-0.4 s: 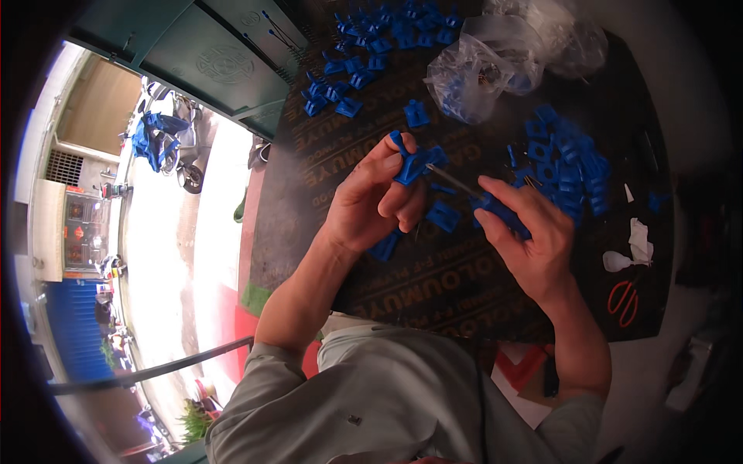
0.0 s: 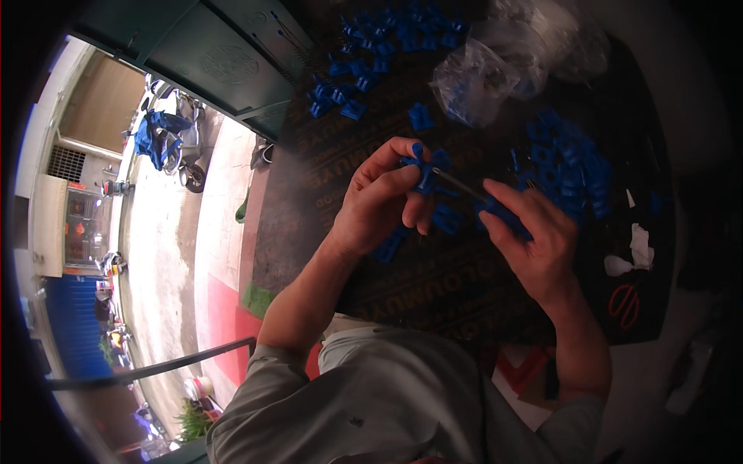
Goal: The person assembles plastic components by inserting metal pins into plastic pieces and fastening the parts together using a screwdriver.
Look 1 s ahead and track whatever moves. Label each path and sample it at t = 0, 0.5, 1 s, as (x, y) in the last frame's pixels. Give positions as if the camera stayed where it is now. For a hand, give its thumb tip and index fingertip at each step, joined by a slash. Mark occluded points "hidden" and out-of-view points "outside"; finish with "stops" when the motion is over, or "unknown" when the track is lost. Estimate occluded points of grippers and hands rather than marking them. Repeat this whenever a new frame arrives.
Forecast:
left hand: (407, 164)/(424, 153) (410, 175)/(427, 148) (411, 180)/(426, 152)

